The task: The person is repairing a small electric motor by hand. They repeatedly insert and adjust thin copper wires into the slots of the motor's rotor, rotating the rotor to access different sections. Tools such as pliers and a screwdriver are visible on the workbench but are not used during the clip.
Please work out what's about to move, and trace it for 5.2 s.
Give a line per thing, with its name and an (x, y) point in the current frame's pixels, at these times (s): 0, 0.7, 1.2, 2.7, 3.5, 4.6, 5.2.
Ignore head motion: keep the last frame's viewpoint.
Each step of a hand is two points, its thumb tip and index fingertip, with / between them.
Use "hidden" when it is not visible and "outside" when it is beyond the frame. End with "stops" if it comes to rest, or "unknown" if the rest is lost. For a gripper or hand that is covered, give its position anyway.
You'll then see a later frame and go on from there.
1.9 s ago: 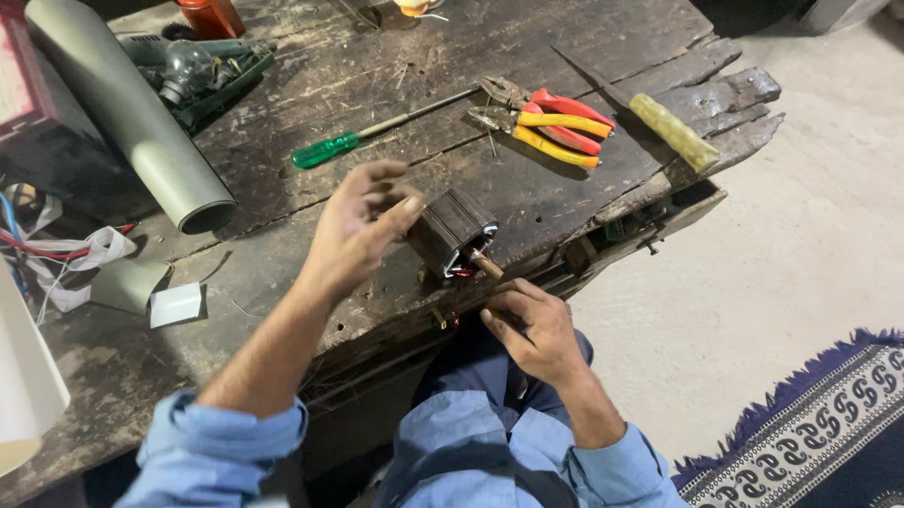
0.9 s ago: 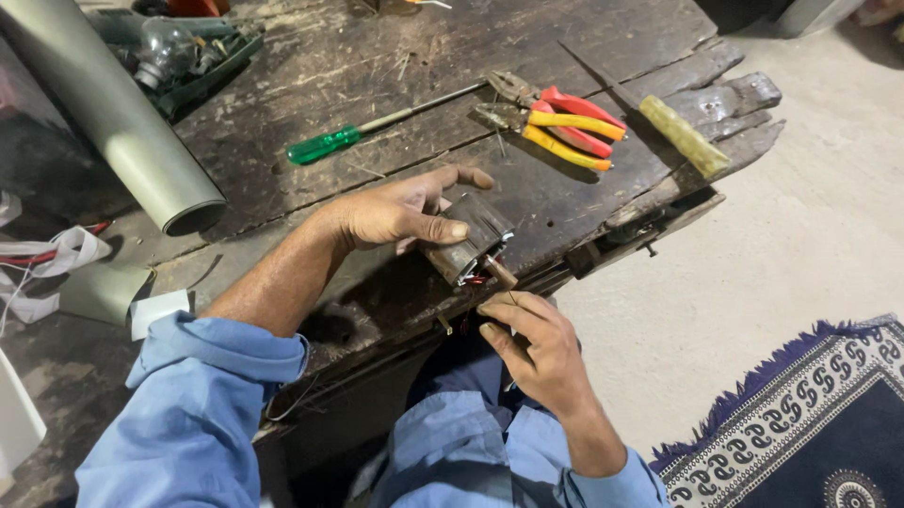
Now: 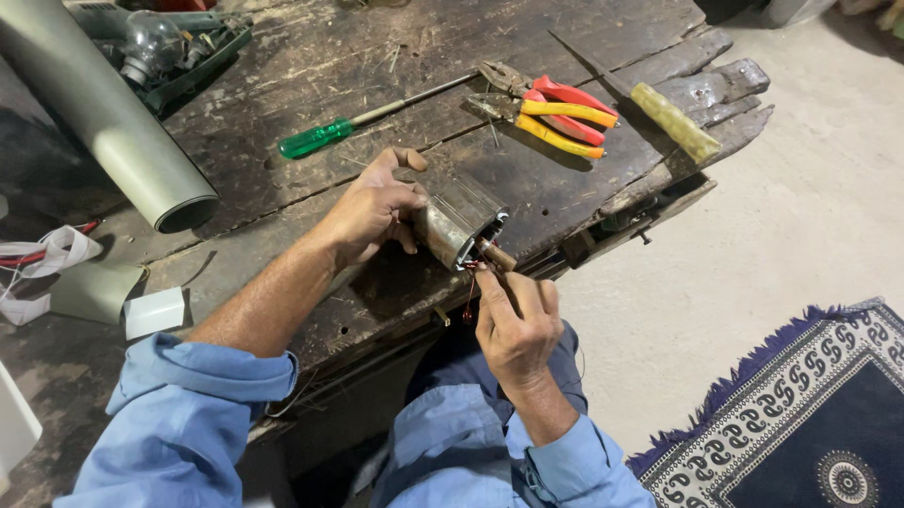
small metal electric motor with shaft: (459, 223) (463, 232) (458, 228) (520, 259) (503, 246) (461, 240) (449, 231)
thin copper wire: (475, 275) (483, 264) (489, 250) (559, 348) (549, 351) (507, 346) (500, 323)
left hand: (421, 197)/(421, 165) (406, 194)/(390, 186) (413, 225)/(424, 196) (429, 273)/(450, 248) (423, 273)/(449, 210) (477, 286)/(499, 233) (531, 395)/(564, 355)
right hand: (486, 282)/(481, 264) (498, 272)/(488, 259) (507, 271)/(512, 246) (553, 284)/(553, 250) (528, 281)/(543, 278) (524, 370)/(539, 399) (593, 431)/(590, 419)

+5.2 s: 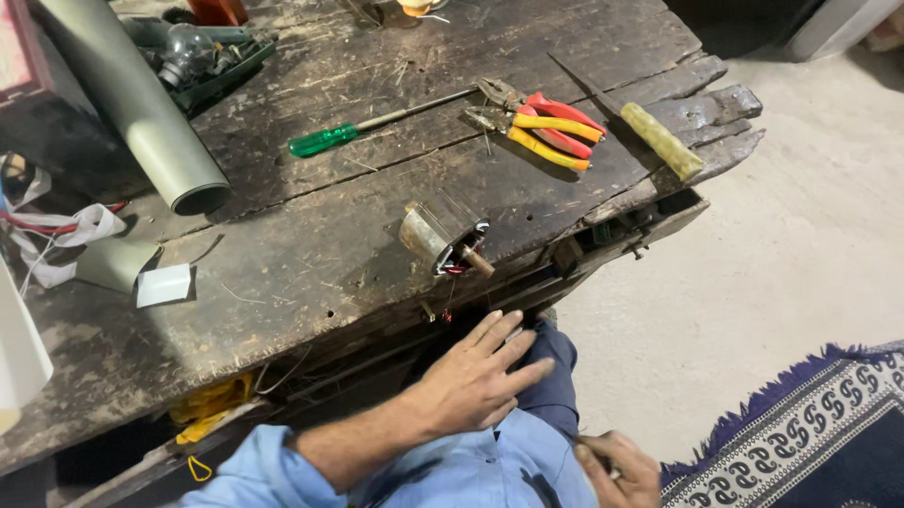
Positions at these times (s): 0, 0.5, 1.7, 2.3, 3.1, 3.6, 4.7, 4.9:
thin copper wire: (489, 328) (479, 299) (485, 297) (498, 289) (471, 279) (469, 267) (480, 254) (476, 258)
left hand: (514, 400)/(547, 362) (475, 318)/(483, 346) (457, 200)/(471, 174) (448, 208)/(458, 179) (416, 198)/(415, 174) (419, 201)/(419, 174) (403, 228)/(410, 177) (396, 221)/(391, 203)
right hand: (579, 446)/(577, 434) (499, 297)/(498, 289) (484, 312)/(492, 311) (473, 314)/(476, 296) (475, 288)/(474, 270) (479, 281)/(477, 265) (485, 279)/(486, 252) (501, 270)/(499, 256)

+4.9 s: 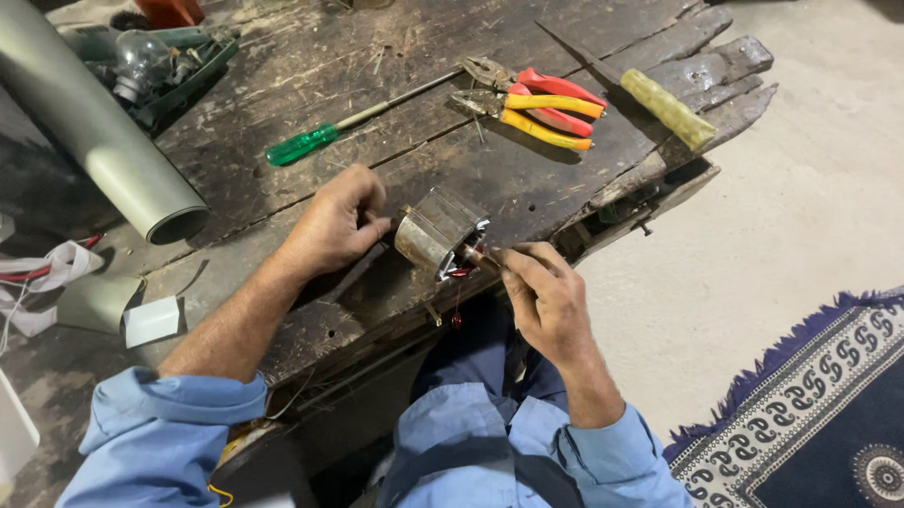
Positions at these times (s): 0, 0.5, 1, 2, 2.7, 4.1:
small metal electric motor with shaft: (441, 233) (438, 236) (444, 242) (531, 263) (485, 253) (442, 240)
thin copper wire: (477, 254) (479, 246) (520, 281) (567, 351) (509, 300) (501, 357)
left hand: (389, 222)/(382, 203) (391, 231)/(405, 190) (394, 234)/(418, 211) (436, 282)/(448, 253) (417, 246)/(436, 229) (455, 290)/(454, 214)
right hand: (506, 266)/(503, 251) (505, 259)/(493, 235) (545, 295)/(537, 286) (567, 291)/(580, 256) (512, 289)/(531, 301) (519, 386)/(541, 412)

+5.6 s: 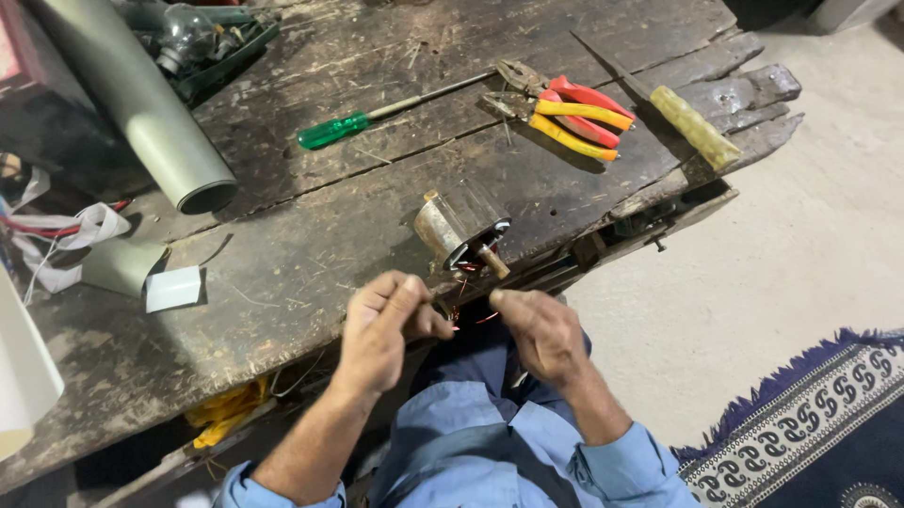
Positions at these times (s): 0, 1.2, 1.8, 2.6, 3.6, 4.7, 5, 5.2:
small metal electric motor with shaft: (460, 226) (463, 230) (467, 231) (462, 232) (454, 221) (488, 244) (498, 248) (528, 264)
thin copper wire: (484, 319) (481, 296) (485, 274) (495, 265) (469, 260) (560, 293) (534, 294) (574, 348)
left hand: (412, 283)/(426, 303) (466, 198)/(478, 177) (433, 190)/(435, 161) (416, 194)/(408, 183) (411, 218)/(416, 190) (434, 247)/(455, 221) (443, 252)/(460, 225) (442, 275)/(468, 247)
right hand: (503, 310)/(494, 292) (478, 305)/(489, 304) (485, 281)/(499, 255) (490, 281)/(506, 261) (487, 278)/(465, 251) (572, 310)/(572, 288) (536, 304)/(544, 259) (564, 304)/(569, 269)

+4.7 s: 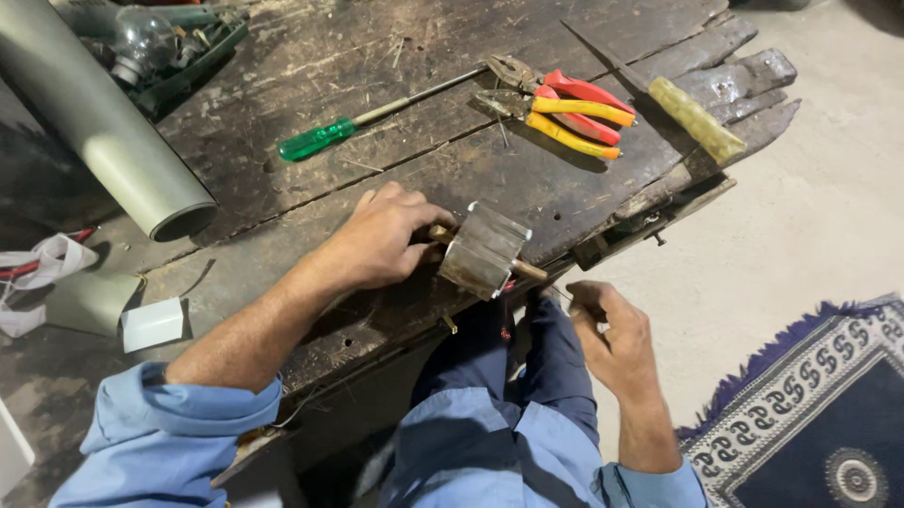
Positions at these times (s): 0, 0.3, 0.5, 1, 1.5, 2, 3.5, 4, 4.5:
small metal electric motor with shaft: (484, 250) (494, 254) (523, 268) (534, 270) (518, 262) (478, 237) stops
thin copper wire: (559, 294) (535, 298) (577, 350) (585, 356) (562, 320) (492, 281) hidden hidden hidden
left hand: (427, 254)/(448, 225) (438, 259)/(454, 230) (438, 284)/(463, 253) (449, 286)/(471, 266) (444, 271)/(465, 244) (451, 291)/(466, 175) (580, 483)/(619, 445) (700, 500)/(765, 477) (623, 456)/(675, 400)
right hand: (573, 310)/(571, 288) (537, 308)/(543, 262) (564, 305)/(568, 268) (592, 302)/(610, 270) (552, 300)/(567, 307) (499, 283)/(508, 281) (545, 406)/(544, 399) (556, 413)/(557, 405) (560, 413)/(559, 402)

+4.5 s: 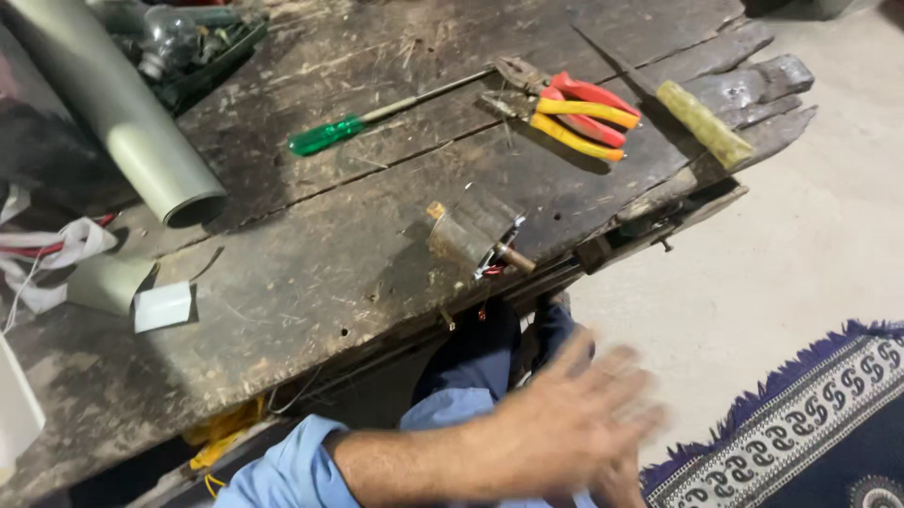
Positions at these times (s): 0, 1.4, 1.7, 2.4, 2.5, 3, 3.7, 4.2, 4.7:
thin copper wire: hidden (497, 292) (517, 315) (500, 288) (495, 285) (488, 264) (513, 256) (509, 235) (508, 238)
left hand: (619, 461)/(673, 406) (450, 301)/(455, 284) (415, 198)/(403, 164) (470, 186)/(472, 164) (460, 172)/(456, 155) (414, 197)/(415, 175) (405, 223)/(401, 215) (412, 234)/(420, 206) (419, 237)/(426, 206)
right hand: (563, 419)/(563, 408) (515, 318)/(520, 308) (530, 312)/(537, 307) (496, 297)/(509, 293) (496, 306)/(506, 290) (498, 277)/(493, 259) (534, 278)/(508, 255) (537, 255)/(533, 230) (544, 270)/(536, 242)

